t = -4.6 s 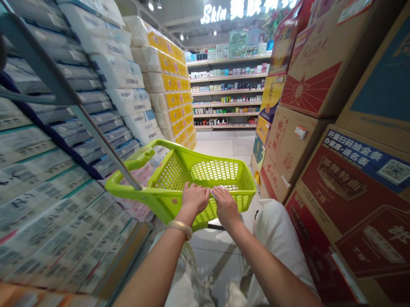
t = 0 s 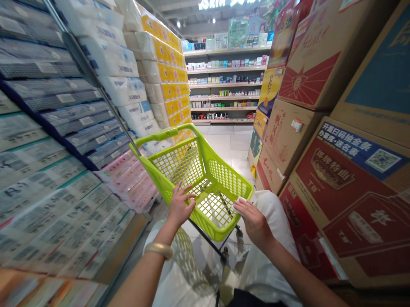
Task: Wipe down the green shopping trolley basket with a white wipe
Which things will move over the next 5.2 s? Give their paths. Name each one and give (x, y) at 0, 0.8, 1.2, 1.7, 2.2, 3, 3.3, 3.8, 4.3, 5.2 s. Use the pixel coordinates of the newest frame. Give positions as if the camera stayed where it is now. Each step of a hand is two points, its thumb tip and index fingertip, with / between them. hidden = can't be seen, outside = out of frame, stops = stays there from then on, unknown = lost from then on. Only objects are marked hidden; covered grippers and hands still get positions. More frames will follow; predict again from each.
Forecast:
green shopping trolley: (195, 179) (196, 177) (195, 176) (200, 174) (202, 173) (206, 178) (205, 178) (204, 178) (203, 178) (202, 174)
white wipe: (240, 203) (237, 208) (244, 199) (229, 201) (221, 194) (220, 194) (217, 197) (225, 187) (220, 191) (203, 191)
left hand: (191, 199)/(197, 198) (216, 216)/(218, 211) (219, 216)/(220, 222) (195, 206)/(200, 203) (201, 206)/(198, 214) (195, 212)/(198, 213) (196, 212)/(197, 216) (196, 213)/(197, 219) (193, 215)/(197, 219) (193, 207)/(191, 198)
right hand: (242, 214)/(230, 208) (242, 218)/(230, 209) (249, 204)/(239, 200) (232, 207)/(223, 203) (225, 203)/(215, 200) (223, 205)/(213, 204) (222, 205)/(212, 204) (226, 195)/(217, 192) (225, 195)/(215, 195) (205, 199)/(196, 196)

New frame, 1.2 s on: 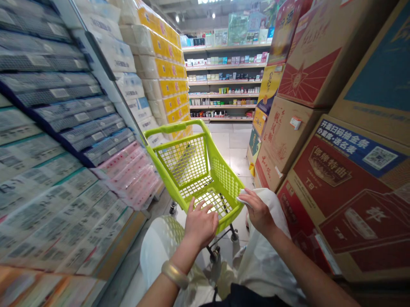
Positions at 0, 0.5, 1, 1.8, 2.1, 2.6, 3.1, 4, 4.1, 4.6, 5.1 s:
green shopping trolley: (193, 173) (199, 172) (201, 171) (204, 176) (204, 175) (203, 176) (202, 175) (201, 172) (201, 172) (204, 173) (207, 173)
white wipe: (242, 196) (227, 199) (220, 191) (218, 191) (216, 194) (223, 184) (218, 188) (202, 189) (199, 192) (202, 195) (209, 188)
left hand: (217, 213)/(218, 218) (194, 203)/(199, 200) (199, 203)/(196, 211) (193, 209)/(197, 210) (194, 209)/(196, 213) (195, 210)/(195, 216) (192, 212)/(195, 215) (192, 204)/(190, 195) (200, 208)/(197, 195) (204, 210)/(200, 205) (203, 211)/(201, 207)
right hand: (247, 201)/(238, 197) (230, 204)/(222, 200) (223, 200)/(213, 197) (221, 202)/(211, 201) (220, 202)/(210, 201) (225, 193)/(215, 189) (223, 192)/(214, 192) (203, 196)/(194, 193) (201, 200)/(191, 197) (210, 200)/(198, 198) (216, 193)/(204, 191)

